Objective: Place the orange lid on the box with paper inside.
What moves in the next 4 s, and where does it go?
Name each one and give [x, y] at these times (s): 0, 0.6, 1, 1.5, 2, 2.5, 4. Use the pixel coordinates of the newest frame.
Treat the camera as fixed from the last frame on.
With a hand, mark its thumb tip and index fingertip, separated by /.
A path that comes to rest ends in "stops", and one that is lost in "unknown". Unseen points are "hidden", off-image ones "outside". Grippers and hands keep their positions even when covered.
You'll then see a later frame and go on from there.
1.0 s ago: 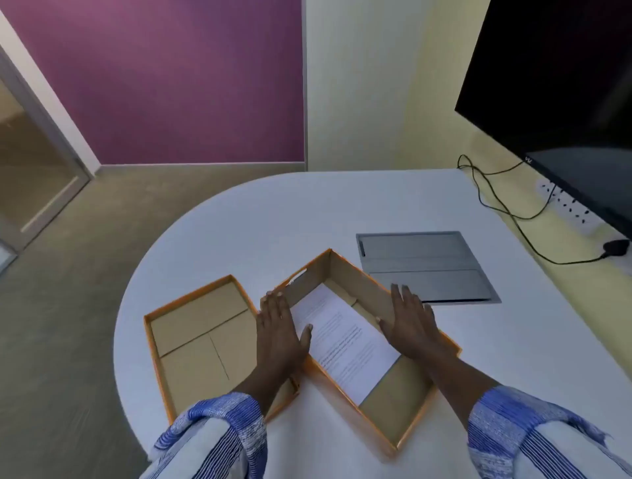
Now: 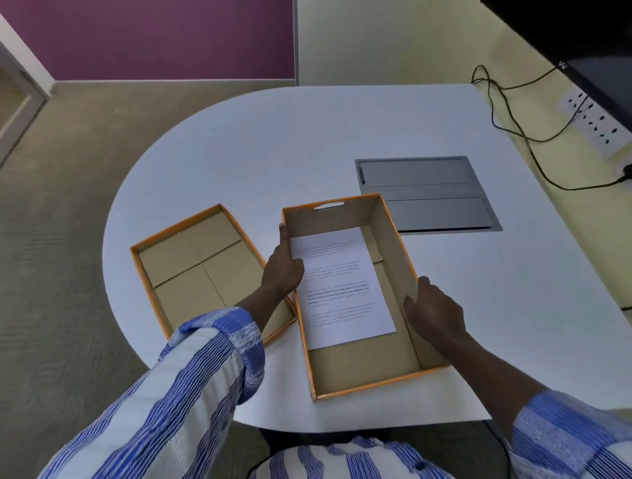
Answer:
orange cardboard box with paper inside: [355, 294] [338, 303] stops
orange box lid: [209, 277] [209, 277] [209, 277] [192, 291] [190, 271] [223, 227] [340, 282]
left hand: [296, 260]/[280, 223] [287, 250]/[277, 218] [262, 249]/[246, 237] [157, 324]/[135, 315] [122, 269]/[139, 300] [168, 230]/[200, 244] [293, 314]/[267, 313]
right hand: [409, 296]/[420, 292] [372, 322]/[398, 315] [333, 296]/[368, 264] [209, 304]/[228, 261] [165, 296]/[188, 275] [187, 237]/[202, 232] [387, 340]/[401, 343]

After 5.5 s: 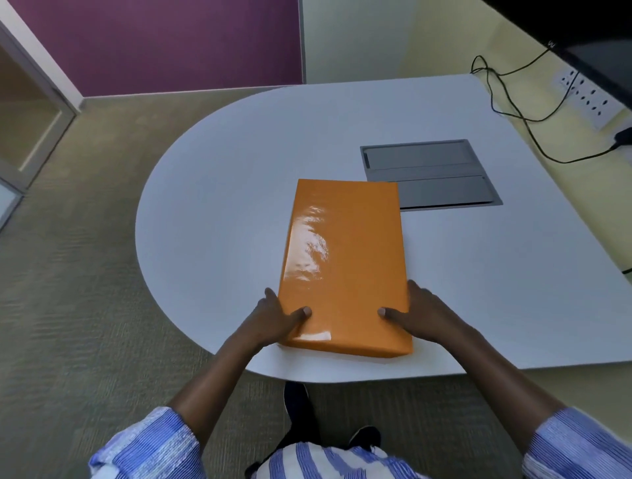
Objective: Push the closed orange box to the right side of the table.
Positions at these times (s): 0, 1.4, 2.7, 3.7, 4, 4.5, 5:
orange cardboard box with paper inside: [346, 281] [341, 273] [517, 262] [605, 249] [628, 245] [630, 239] [576, 244]
orange box lid: [347, 265] [333, 246] [538, 240] outside outside outside [601, 229]
left hand: [310, 308]/[276, 291] [285, 211]/[303, 227] [468, 222]/[459, 240] [550, 218]/[530, 233] [572, 216]/[549, 231] [475, 241]/[446, 235] [343, 277]/[322, 262]
right hand: [377, 309]/[400, 285] [392, 234]/[403, 245] [558, 227]/[559, 245] [564, 236]/[576, 216] [583, 232]/[594, 212] [535, 228]/[554, 212] [361, 278]/[375, 256]

